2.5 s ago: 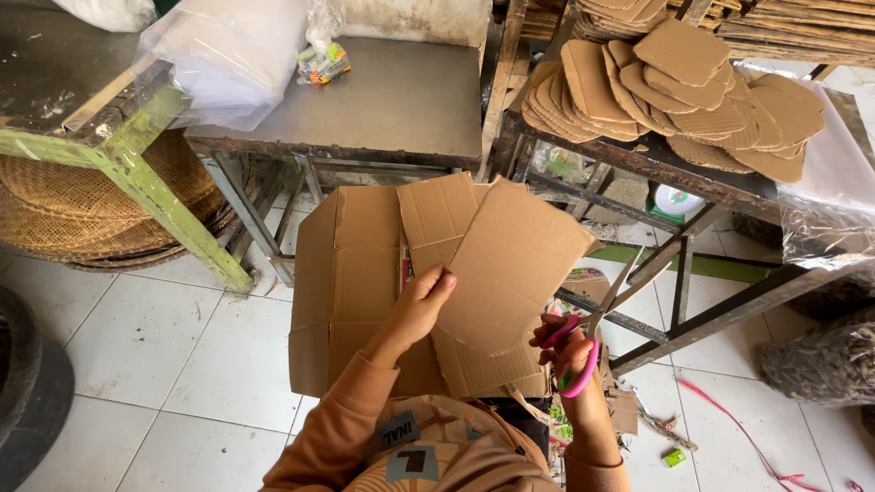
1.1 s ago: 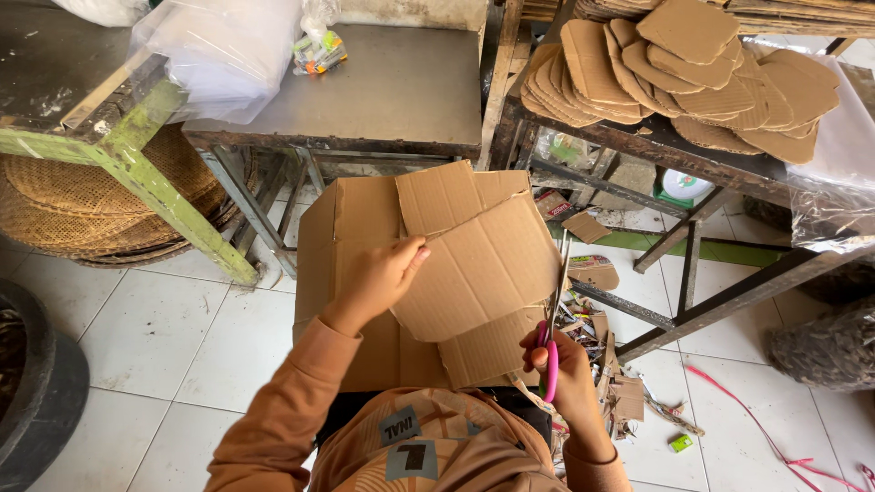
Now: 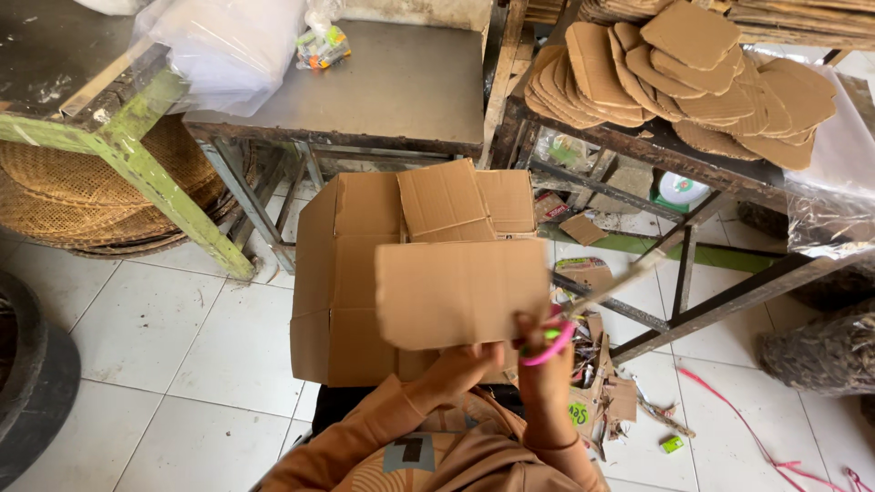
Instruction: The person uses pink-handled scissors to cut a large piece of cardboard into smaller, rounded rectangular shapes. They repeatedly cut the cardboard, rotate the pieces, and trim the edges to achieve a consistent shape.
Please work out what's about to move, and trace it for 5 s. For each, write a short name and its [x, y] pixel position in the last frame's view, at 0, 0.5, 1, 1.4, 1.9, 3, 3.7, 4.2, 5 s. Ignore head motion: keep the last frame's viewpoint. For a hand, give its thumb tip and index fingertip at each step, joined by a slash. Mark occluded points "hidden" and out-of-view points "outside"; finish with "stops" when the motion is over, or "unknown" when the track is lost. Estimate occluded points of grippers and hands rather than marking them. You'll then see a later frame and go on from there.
pink-handled scissors: [571, 313] [488, 297] [499, 326] [492, 337] [496, 337] [539, 340] [545, 340] [564, 337] [562, 340]
rounded cardboard piece: [462, 292] [382, 310] [386, 273] [392, 268] [403, 271] [445, 267] [496, 226] [515, 282] [484, 289]
left hand: [475, 321]/[497, 332] [433, 318]/[455, 310] [453, 304]/[458, 301] [449, 303]/[452, 299] [459, 308]/[466, 308] [464, 337]/[467, 318] [469, 251]/[461, 252] [456, 270]/[458, 280] [447, 260]/[440, 262]
right hand: [524, 316]/[528, 317] [462, 343]/[485, 319] [479, 360]/[484, 331] [473, 376]/[479, 345] [485, 362]/[483, 360] [532, 371]/[517, 348] [529, 358]/[517, 352] [549, 353]/[541, 336] [547, 365]/[538, 352]

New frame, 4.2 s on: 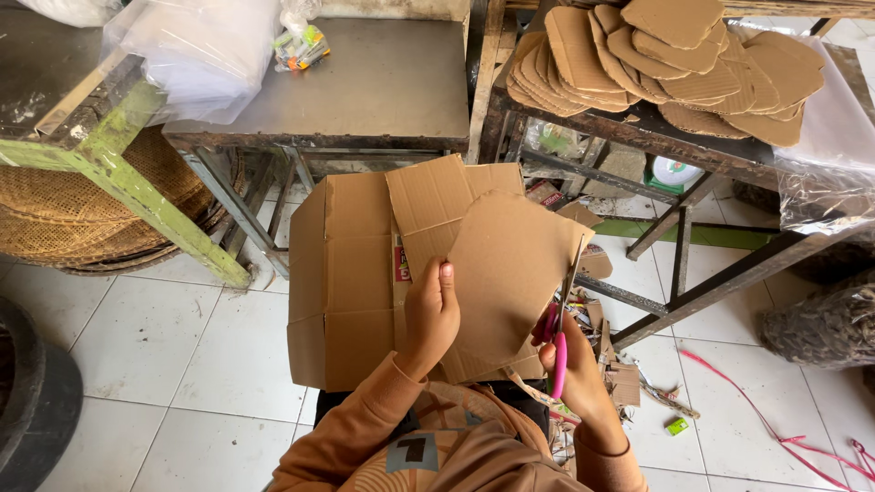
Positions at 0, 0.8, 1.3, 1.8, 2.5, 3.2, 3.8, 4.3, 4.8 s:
pink-handled scissors: [561, 325] [559, 329] [562, 331] [601, 296] [517, 334] [512, 335] [539, 327] [549, 327] [545, 347]
rounded cardboard piece: [509, 273] [477, 282] [468, 275] [482, 297] [424, 250] [425, 260] [455, 276] [460, 278] [449, 266]
left hand: [449, 264]/[451, 274] [439, 254]/[432, 257] [449, 235]/[436, 235] [415, 243]/[450, 256] [463, 285]/[468, 283] [471, 292]/[476, 293] [487, 317]/[493, 310] [485, 326]/[491, 319] [451, 320]/[458, 291]
right hand: [546, 342]/[538, 325] [544, 354]/[536, 341] [542, 344]/[540, 353] [560, 312]/[567, 303] [494, 355]/[496, 326] [494, 350]/[498, 358] [528, 350]/[516, 346] [540, 350]/[532, 347] [519, 361]/[537, 360]

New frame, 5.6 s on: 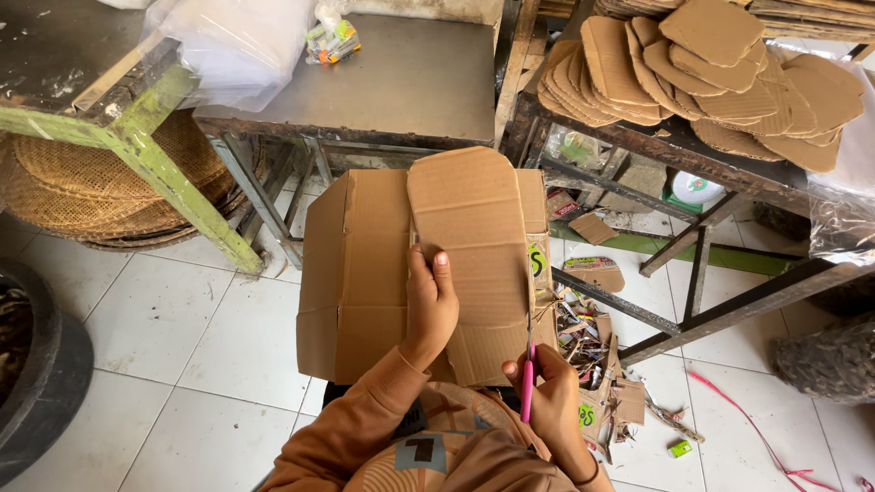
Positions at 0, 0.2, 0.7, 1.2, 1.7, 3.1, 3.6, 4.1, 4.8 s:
pink-handled scissors: [529, 353] [534, 341] [535, 342] [605, 316] [537, 346] [498, 343] [492, 340] [496, 341] [505, 341]
rounded cardboard piece: [469, 239] [478, 248] [482, 268] [522, 326] [472, 278] [402, 239] [404, 241] [418, 244] [440, 255]
left hand: [440, 253]/[438, 253] [453, 268]/[444, 265] [457, 283]/[442, 269] [482, 323]/[475, 314] [443, 288]/[443, 290] [384, 279]/[392, 270] [379, 272]/[383, 262] [392, 272]/[387, 256] [415, 281]/[403, 265]
right hand: [503, 361]/[525, 371] [505, 360]/[523, 360] [510, 353]/[528, 360] [581, 329]/[581, 329] [514, 365]/[526, 353] [472, 357]/[484, 331] [471, 372]/[493, 348] [467, 376]/[496, 354] [478, 365]/[511, 372]

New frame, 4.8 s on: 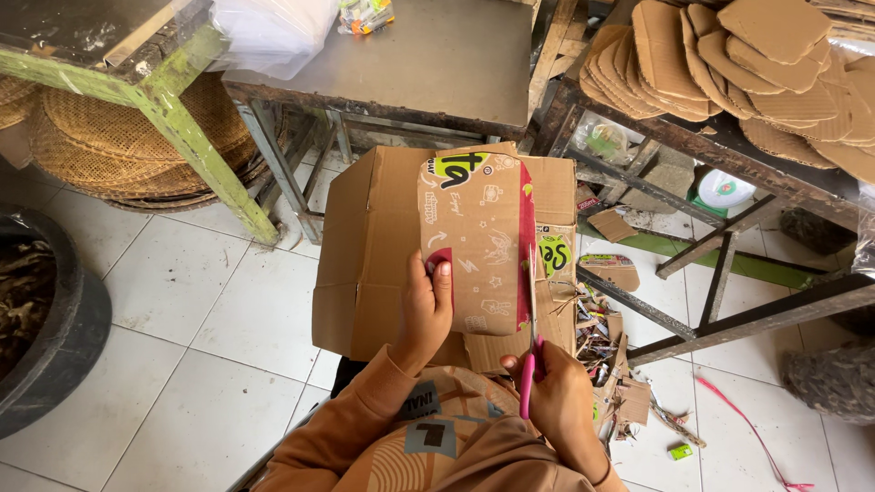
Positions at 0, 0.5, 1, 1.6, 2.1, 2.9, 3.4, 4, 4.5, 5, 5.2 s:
pink-handled scissors: [532, 336] [541, 348] [550, 342] [556, 343] [614, 333] [805, 181] [612, 285] [573, 326] [569, 330] [538, 335] [532, 345]
rounded cardboard piece: [474, 243] [498, 260] [514, 269] [522, 274] [550, 291] [709, 119] [824, 44] stops
long rectangular cardboard strip: [492, 353] [492, 353] [492, 353] [492, 353] [492, 353] [493, 257] [501, 260] [499, 251] [502, 252] [491, 228] [457, 190]
left hand: [446, 268]/[434, 250] [463, 276]/[457, 257] [477, 281]/[465, 265] [488, 280]/[479, 271] [511, 287]/[516, 280] [462, 290]/[446, 274] [482, 283]/[437, 245] [468, 297]/[433, 262] [468, 300]/[439, 276] [425, 225]/[424, 229] [387, 175]/[383, 184]
right hand: [503, 359]/[535, 368] [513, 354]/[535, 358] [525, 342]/[535, 349] [539, 347]/[533, 364] [604, 347]/[577, 351] [772, 161]/[761, 171] [595, 292]/[574, 291] [548, 341]/[538, 341] [540, 346]/[544, 344] [521, 354]/[510, 344] [517, 364]/[511, 347]

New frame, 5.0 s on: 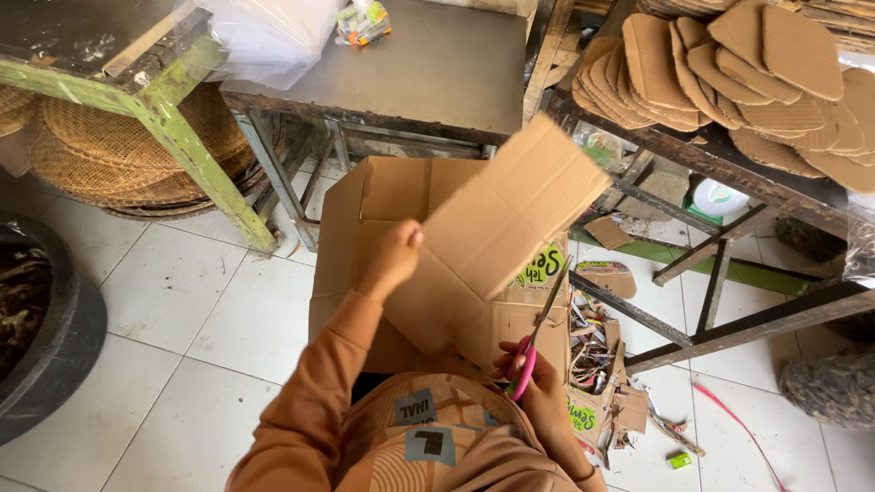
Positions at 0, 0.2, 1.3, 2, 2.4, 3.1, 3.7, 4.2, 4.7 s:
pink-handled scissors: [532, 342] [526, 352] [522, 354] [568, 374] [571, 369] [574, 367] [578, 377] [630, 362] [577, 349]
long rectangular cardboard strip: [485, 235] [450, 197] [483, 243] [560, 286] [564, 283] [545, 315] [518, 322] [545, 318] [506, 205]
left hand: [420, 232]/[419, 236] [382, 183]/[378, 191] [436, 177]/[414, 205] [522, 213]/[495, 231] [522, 213]/[496, 229] [531, 235]/[499, 247] [541, 255]/[519, 260] [546, 252]/[530, 259] [453, 228]/[455, 224]
right hand: [514, 361]/[504, 350] [511, 370]/[504, 353] [510, 376]/[502, 385] [561, 398]/[539, 380] [555, 389]/[545, 398] [567, 378]/[549, 386] [582, 380]/[560, 382] [631, 368]/[588, 363] [559, 360]/[540, 348]

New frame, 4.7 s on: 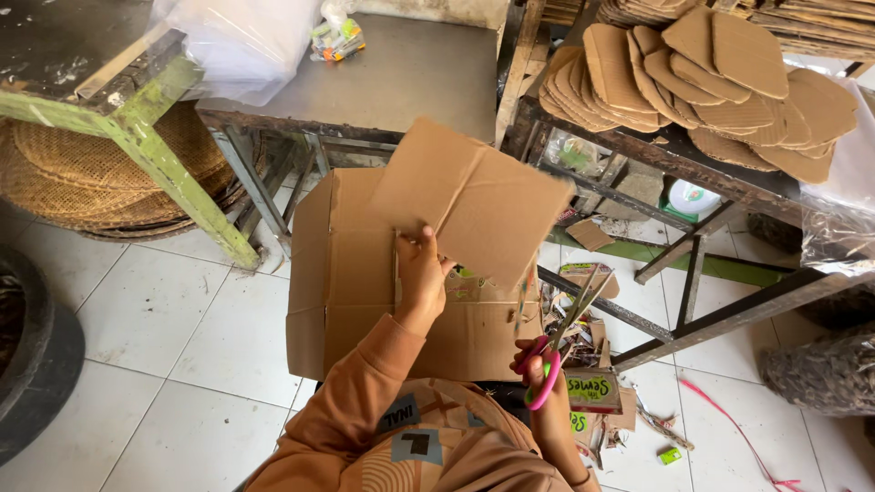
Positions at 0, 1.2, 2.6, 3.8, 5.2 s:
pink-handled scissors: [555, 342] [682, 308] [507, 309] [505, 317] [521, 315]
long rectangular cardboard strip: [472, 205] [423, 252] [433, 249] [431, 254] [443, 242]
left hand: [428, 231]/[430, 227] [448, 267]/[475, 270] [471, 290]/[488, 303] [475, 295]/[492, 311] [468, 296]/[477, 298]
right hand: [537, 354]/[520, 344] [629, 306]/[628, 311] [500, 331]/[478, 311] [499, 340]/[481, 320] [515, 336]/[490, 327]

